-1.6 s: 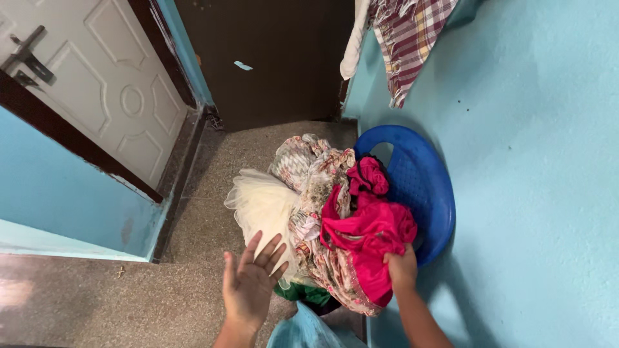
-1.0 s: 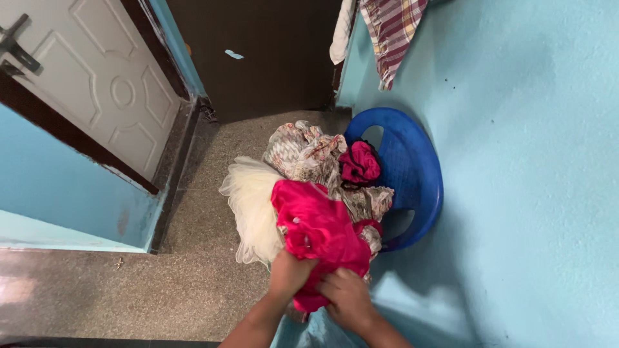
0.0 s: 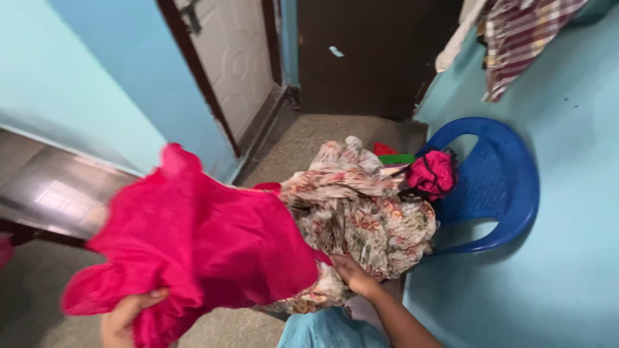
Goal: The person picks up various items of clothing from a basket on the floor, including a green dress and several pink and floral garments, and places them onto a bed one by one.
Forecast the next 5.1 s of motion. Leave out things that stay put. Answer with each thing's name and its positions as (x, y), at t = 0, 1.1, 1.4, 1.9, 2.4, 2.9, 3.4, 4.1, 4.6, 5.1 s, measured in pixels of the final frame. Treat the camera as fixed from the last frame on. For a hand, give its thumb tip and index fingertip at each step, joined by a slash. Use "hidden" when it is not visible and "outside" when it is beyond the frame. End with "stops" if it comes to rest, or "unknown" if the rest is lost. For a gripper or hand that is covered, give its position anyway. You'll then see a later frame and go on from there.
pink and floral dress: (285, 237) outside outside outside outside outside outside outside outside outside
left hand: (167, 292)/(158, 277) outside outside outside outside outside outside outside outside outside
right hand: (333, 261)/(321, 261) outside outside outside outside outside outside outside outside outside

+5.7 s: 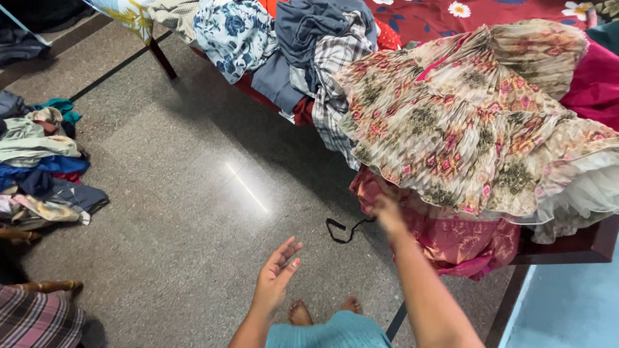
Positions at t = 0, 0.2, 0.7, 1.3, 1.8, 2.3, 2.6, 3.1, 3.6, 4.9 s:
black fabric strap: (346, 234) (344, 224) (373, 199) (372, 175) (336, 172) (346, 204) (384, 232) (501, 233) (576, 199) (580, 58)
left hand: (296, 261)/(293, 240) (312, 265)/(295, 232) (324, 214)/(326, 203) (335, 132)/(336, 125) (352, 150)/(358, 130) (314, 149)/(326, 122) (296, 154)/(301, 134) (398, 182)/(403, 173) (454, 165)/(458, 159) (447, 105)/(449, 102)
right hand: (367, 209)/(373, 198) (327, 237)/(321, 231) (531, 189)/(535, 165) (539, 254)/(524, 241) (422, 239)/(433, 215) (341, 237)/(351, 217) (427, 290)/(444, 268) (618, 287)/outside outside (592, 60)/(615, 70)

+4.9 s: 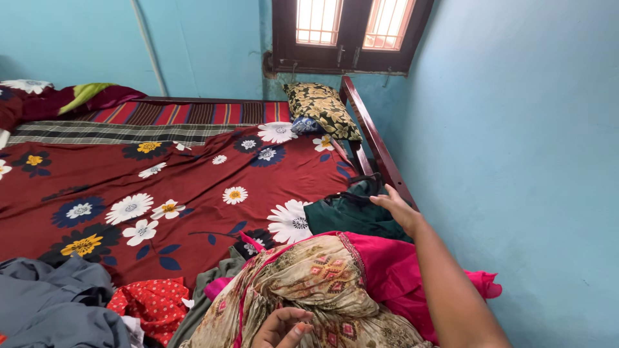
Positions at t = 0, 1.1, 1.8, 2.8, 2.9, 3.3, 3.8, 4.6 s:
left hand: (300, 325)/(299, 313) outside unknown
right hand: (373, 198)/(389, 184) outside unknown

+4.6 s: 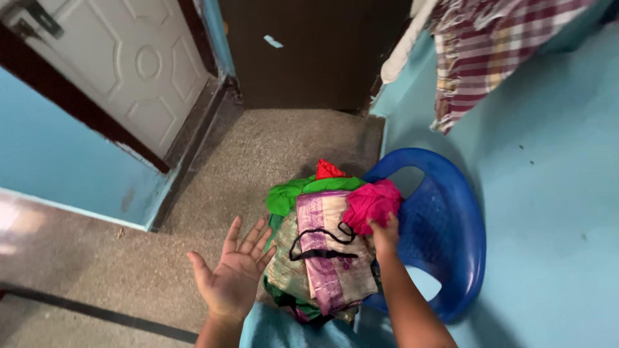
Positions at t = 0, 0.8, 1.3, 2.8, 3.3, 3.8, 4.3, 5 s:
black fabric strap: (321, 249) (321, 249) (321, 249) (321, 249) (321, 249) (321, 249) (323, 210) outside
bunched bright pink garment: (371, 205) (370, 207) (317, 209) outside (258, 278) (270, 268) (264, 269) outside
left hand: (187, 252)/(244, 217) (191, 264)/(236, 227) (191, 263)/(231, 225) outside (252, 300)/(230, 279) (265, 287)/(247, 272) (260, 290)/(242, 277) outside
right hand: (367, 216)/(392, 207) (364, 211)/(364, 203) (358, 180)/(340, 171) (285, 261)/(280, 259) (342, 257)/(362, 226) (346, 244)/(366, 209) (337, 241)/(336, 237) (202, 278)/(205, 273)

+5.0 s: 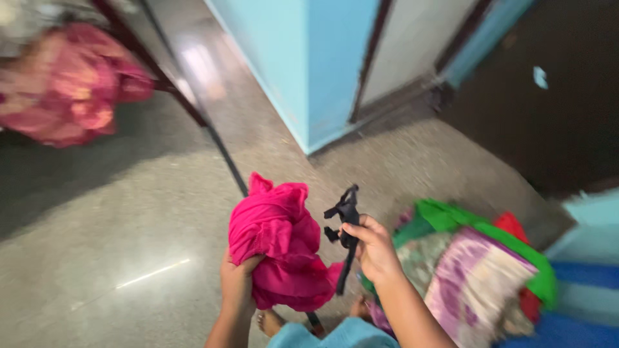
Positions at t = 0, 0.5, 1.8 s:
black fabric strap: (346, 227) (43, 234) outside
bunched bright pink garment: (279, 242) (132, 238) outside
left hand: (263, 253)/(252, 230) (115, 242)/(109, 226) outside
right hand: (349, 226)/(353, 224) (169, 222)/(171, 208) outside

